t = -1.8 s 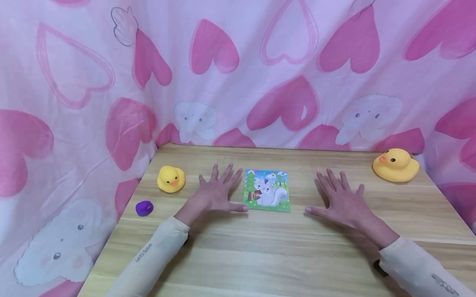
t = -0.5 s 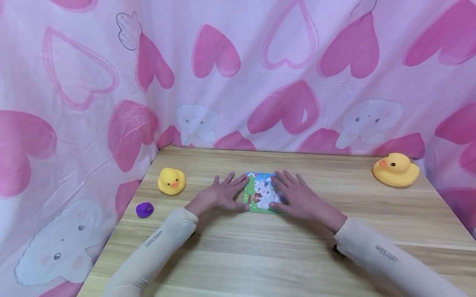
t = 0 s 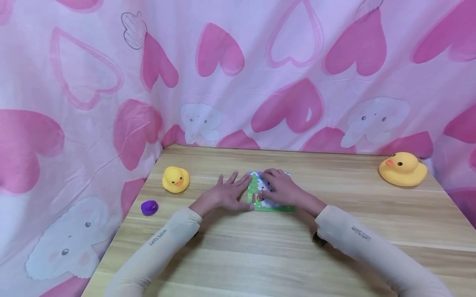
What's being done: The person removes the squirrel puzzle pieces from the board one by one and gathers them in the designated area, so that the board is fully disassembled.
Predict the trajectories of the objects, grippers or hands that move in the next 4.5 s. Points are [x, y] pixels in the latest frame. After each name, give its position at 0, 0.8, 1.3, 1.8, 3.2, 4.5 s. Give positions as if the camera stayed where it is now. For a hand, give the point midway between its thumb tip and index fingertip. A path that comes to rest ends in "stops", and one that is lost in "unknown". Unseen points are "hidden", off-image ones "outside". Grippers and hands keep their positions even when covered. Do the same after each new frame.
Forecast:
puzzle piece with green treetop: [257, 179] [259, 179] [259, 179] [259, 179] [260, 176] [305, 181]
right hand: [260, 184] [257, 183] [257, 183] [258, 182] [263, 177] [309, 181]

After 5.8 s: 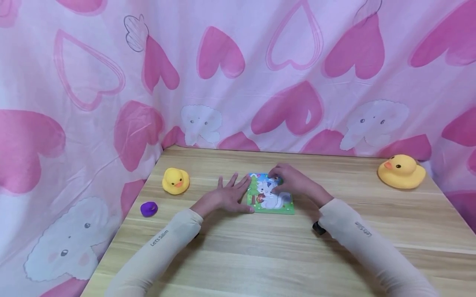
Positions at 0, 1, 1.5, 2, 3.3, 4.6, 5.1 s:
puzzle piece with sky and squirrel ear: [271, 181] [271, 181] [271, 181] [271, 179] [320, 182] hidden [322, 184]
right hand: [271, 185] [270, 185] [270, 183] [270, 182] [323, 184] [286, 184] [282, 187]

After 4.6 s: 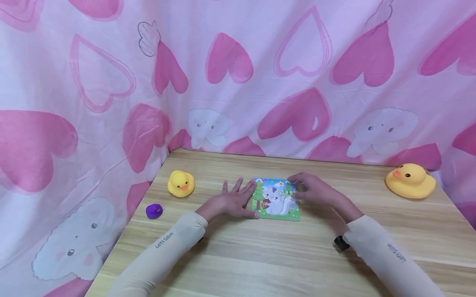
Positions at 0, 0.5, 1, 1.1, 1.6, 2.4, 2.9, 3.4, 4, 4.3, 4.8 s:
puzzle piece with sky and small trees: [289, 187] [288, 187] [289, 186] [289, 186] [289, 186] [287, 185] [292, 183] [318, 185] [345, 191] stops
right hand: [292, 189] [287, 193] [286, 192] [286, 192] [286, 190] [288, 188] [295, 183] [322, 185] [349, 191] stops

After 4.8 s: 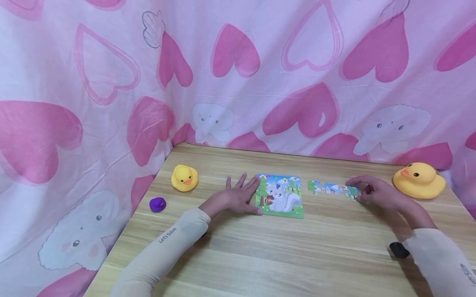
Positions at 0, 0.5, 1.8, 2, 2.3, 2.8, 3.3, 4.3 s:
puzzle piece with tree and squirrel cheek: [266, 195] [266, 195] [266, 195] [266, 195] [266, 195] [267, 192] [266, 191] [302, 191]
right hand: [354, 192] [336, 188] [271, 193] [269, 195] [267, 194] [267, 194] [267, 193] [303, 194]

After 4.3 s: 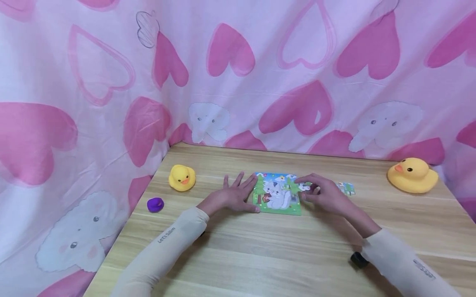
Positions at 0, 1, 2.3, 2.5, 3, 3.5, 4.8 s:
puzzle piece with tree and squirrel cheek: [299, 188] [315, 198] stops
right hand: [300, 191] [314, 200] [311, 196] [301, 193] [278, 195] [276, 193] [280, 191]

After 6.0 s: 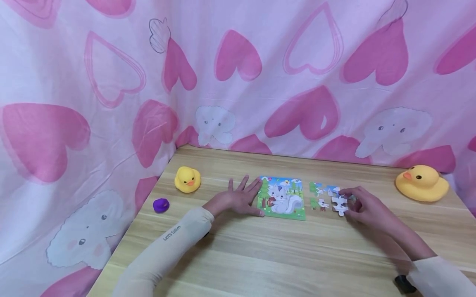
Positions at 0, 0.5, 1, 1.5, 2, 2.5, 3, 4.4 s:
puzzle piece with white squirrel tail: [295, 200] [295, 200] [295, 200] [295, 200] [295, 200] [294, 199] [292, 197] [306, 195]
right hand: [344, 204] [342, 207] [330, 201] [303, 197] [293, 201] [292, 200] [293, 199] [308, 195]

